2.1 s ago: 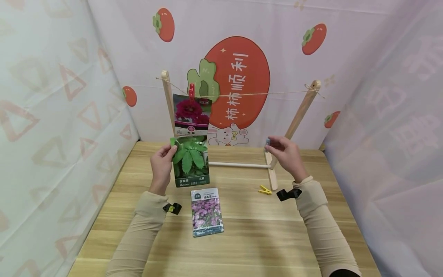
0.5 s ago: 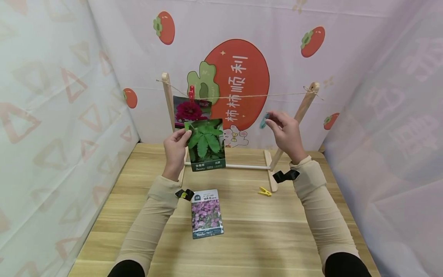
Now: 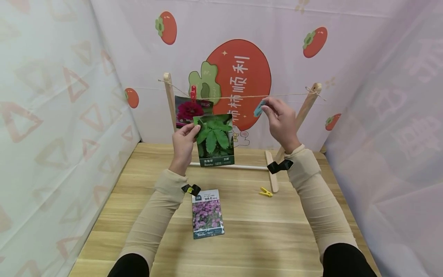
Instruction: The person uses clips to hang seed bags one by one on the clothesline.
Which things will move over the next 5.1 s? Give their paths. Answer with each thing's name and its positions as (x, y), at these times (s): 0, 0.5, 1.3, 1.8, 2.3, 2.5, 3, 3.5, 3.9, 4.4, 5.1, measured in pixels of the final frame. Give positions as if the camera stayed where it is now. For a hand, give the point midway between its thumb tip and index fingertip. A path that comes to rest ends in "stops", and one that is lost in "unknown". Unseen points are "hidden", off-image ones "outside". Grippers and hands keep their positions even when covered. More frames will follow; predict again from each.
green leaf seed packet: (215, 140) (222, 139) (230, 131) (235, 126) stops
light blue clip: (260, 109) (251, 97) (237, 95) (237, 98) stops
left hand: (198, 124) (206, 122) (216, 113) (220, 110) (219, 110) (218, 110) (216, 111) (214, 119) (216, 132) (214, 145) (210, 155)
right hand: (262, 103) (254, 90) (238, 86) (237, 89) (236, 89) (236, 91) (242, 96) (252, 114) (255, 129) (250, 145) (246, 157)

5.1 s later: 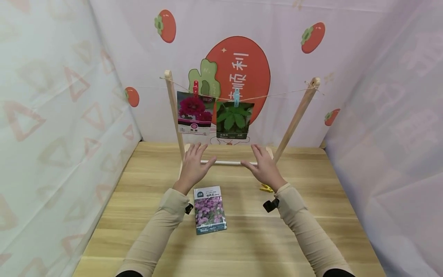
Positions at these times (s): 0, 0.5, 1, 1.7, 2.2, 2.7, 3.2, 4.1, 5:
left hand: (211, 151) (208, 157) (207, 165) (204, 175) (201, 179) (202, 185) (202, 191) (199, 198) (198, 195)
right hand: (247, 153) (245, 160) (249, 165) (255, 170) (257, 173) (261, 177) (260, 182) (262, 189) (261, 194)

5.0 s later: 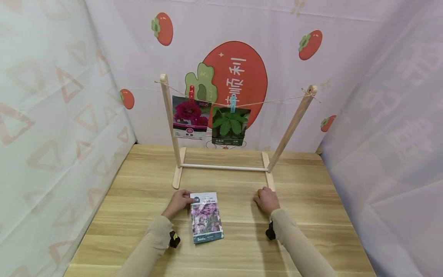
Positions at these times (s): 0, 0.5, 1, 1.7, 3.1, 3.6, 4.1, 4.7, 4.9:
purple flower seed packet: (206, 218) (204, 213) (203, 210) (204, 203) (202, 189) (202, 182) (201, 178) (204, 169) (204, 167)
yellow clip: (258, 193) (262, 192) (263, 189) (264, 184) (266, 168) (268, 162) (270, 158) (272, 152) (273, 149)
left hand: (193, 200) (191, 197) (192, 191) (192, 184) (189, 171) (187, 165) (186, 160) (188, 152) (189, 150)
right hand: (257, 200) (260, 199) (259, 196) (261, 186) (264, 170) (267, 163) (269, 159) (271, 152) (272, 150)

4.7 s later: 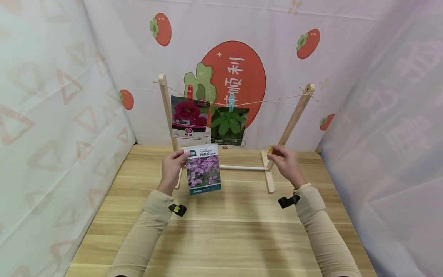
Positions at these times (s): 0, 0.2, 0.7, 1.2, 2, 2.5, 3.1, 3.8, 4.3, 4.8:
purple flower seed packet: (203, 168) (204, 167) (207, 162) (207, 153) (216, 147) (224, 145) (235, 145) (249, 144) (256, 141) (263, 138)
yellow clip: (271, 151) (271, 148) (273, 142) (273, 137) (280, 123) (282, 116) (285, 107) (283, 100) (280, 94) (278, 95)
left hand: (188, 152) (188, 150) (191, 144) (191, 135) (199, 130) (207, 128) (219, 126) (234, 125) (242, 122) (252, 119)
right hand: (270, 151) (271, 149) (273, 142) (273, 136) (281, 122) (283, 113) (286, 105) (286, 96) (283, 88) (282, 87)

